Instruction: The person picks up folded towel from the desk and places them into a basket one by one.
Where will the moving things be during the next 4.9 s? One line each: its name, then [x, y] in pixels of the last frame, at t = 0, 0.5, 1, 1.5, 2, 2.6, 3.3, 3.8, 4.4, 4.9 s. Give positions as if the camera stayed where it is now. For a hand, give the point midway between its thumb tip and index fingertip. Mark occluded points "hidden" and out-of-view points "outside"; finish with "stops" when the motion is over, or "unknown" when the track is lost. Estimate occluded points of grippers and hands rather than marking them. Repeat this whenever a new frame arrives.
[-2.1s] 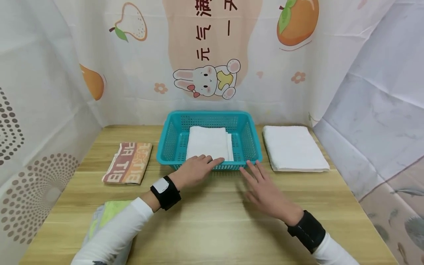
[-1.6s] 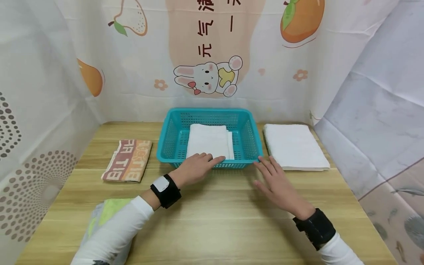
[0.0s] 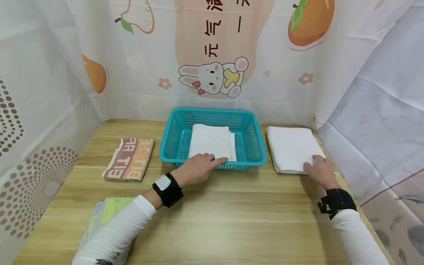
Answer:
white folded towel: [296, 149] [295, 149] [294, 149] [294, 150] [294, 151] [294, 153] [293, 155] [294, 156] stops
right hand: [317, 160] [319, 154] [314, 151] [313, 150] [312, 152] [313, 154] [313, 156] stops

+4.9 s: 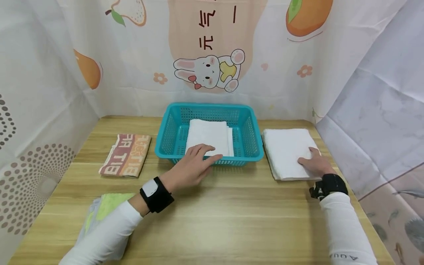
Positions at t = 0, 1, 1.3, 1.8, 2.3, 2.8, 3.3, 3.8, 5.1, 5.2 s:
white folded towel: [291, 154] [292, 155] [292, 157] [292, 160] [291, 160] [293, 163] [293, 166] hidden [292, 171] [292, 172]
left hand: [220, 164] [205, 198] stops
right hand: [313, 154] [312, 155] [312, 157] [313, 160] [313, 156] [316, 161] [316, 168] unknown

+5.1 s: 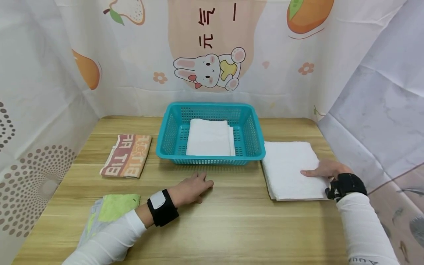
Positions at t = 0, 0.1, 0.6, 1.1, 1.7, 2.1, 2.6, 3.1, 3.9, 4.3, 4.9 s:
white folded towel: [293, 170] [294, 171] [293, 172] [293, 175] [294, 178] [293, 179] [293, 182] [294, 183] [296, 187] [296, 191] [295, 196]
right hand: [317, 175] [317, 175] [317, 177] [318, 177] [317, 182] [316, 182] [317, 187] [315, 187] [317, 192] [317, 197] [317, 200]

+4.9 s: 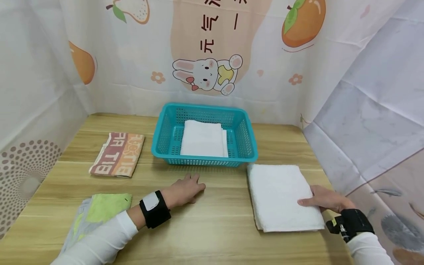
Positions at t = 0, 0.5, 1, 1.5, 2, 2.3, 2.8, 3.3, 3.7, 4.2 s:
white folded towel: [284, 197] [281, 200] [276, 203] [271, 204] [269, 203] [267, 203] [263, 202] [259, 202] [258, 202] [255, 202]
left hand: [202, 197] [201, 197] [202, 197] [202, 198] [201, 197] [202, 197] [201, 196] [205, 196] [207, 192] [207, 187]
right hand: [304, 201] [302, 202] [296, 201] [292, 206] [289, 205] [288, 205] [283, 203] [281, 204] [278, 204] [274, 203]

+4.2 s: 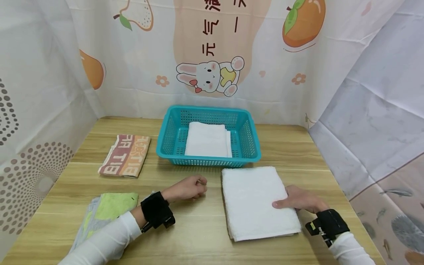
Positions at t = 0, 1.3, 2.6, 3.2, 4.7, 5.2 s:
white folded towel: [258, 202] [244, 204] [234, 203] [228, 202] [221, 202] [217, 204]
left hand: [210, 187] [214, 194] [217, 185] [207, 180] [208, 195] [205, 196]
right hand: [278, 203] [264, 203] [253, 203] [246, 201] [241, 200] [238, 201]

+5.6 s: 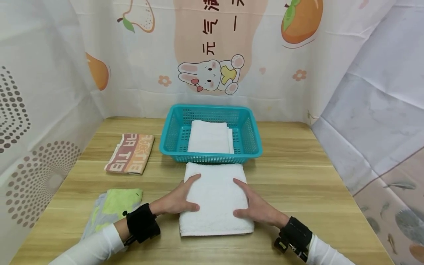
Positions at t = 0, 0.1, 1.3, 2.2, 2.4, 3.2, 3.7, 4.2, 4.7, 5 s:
white folded towel: [216, 199] [215, 200] [215, 189] [216, 163] [214, 145] [211, 122] [210, 127] [211, 130] stops
left hand: [204, 191] [203, 192] [200, 177] [198, 150] [198, 137] [200, 122] [199, 127] [201, 130] [201, 134] [201, 136]
right hand: [237, 196] [236, 197] [240, 187] [243, 166] [241, 152] [233, 126] [231, 133] [231, 136] [230, 136] [231, 141]

